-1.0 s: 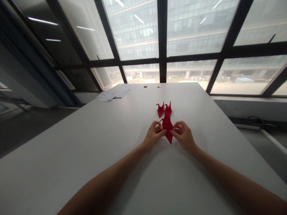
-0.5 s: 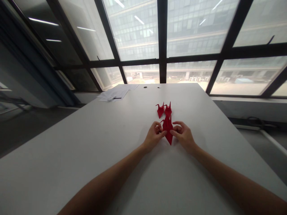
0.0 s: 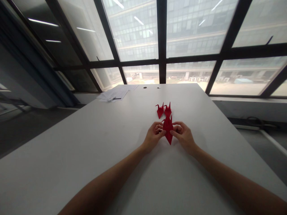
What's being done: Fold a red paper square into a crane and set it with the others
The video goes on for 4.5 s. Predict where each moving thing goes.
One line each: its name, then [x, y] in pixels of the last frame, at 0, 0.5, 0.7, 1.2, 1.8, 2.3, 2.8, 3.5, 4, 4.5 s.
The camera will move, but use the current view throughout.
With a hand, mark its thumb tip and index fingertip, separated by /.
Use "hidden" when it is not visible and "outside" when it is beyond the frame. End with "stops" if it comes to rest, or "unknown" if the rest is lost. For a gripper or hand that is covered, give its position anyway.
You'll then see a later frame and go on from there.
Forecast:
red paper crane: [168, 130] [168, 130] [168, 130] [168, 133] [168, 134] [168, 134] [168, 134] [171, 132] [178, 112] [176, 112]
left hand: [167, 131]/[164, 126] [167, 131]/[166, 130] [167, 131]/[167, 129] [167, 131]/[169, 130] [168, 131]/[168, 131] [167, 130]/[168, 132] [166, 129]/[168, 131] [162, 132]/[160, 119] [159, 131]/[159, 121] [161, 132]/[162, 123]
right hand: [170, 131]/[173, 125] [171, 130]/[172, 125] [170, 130]/[169, 129] [169, 131]/[169, 131] [170, 130]/[172, 133] [170, 130]/[172, 134] [172, 128]/[170, 128] [173, 126]/[173, 126] [179, 107]/[181, 108] [176, 108]/[178, 109]

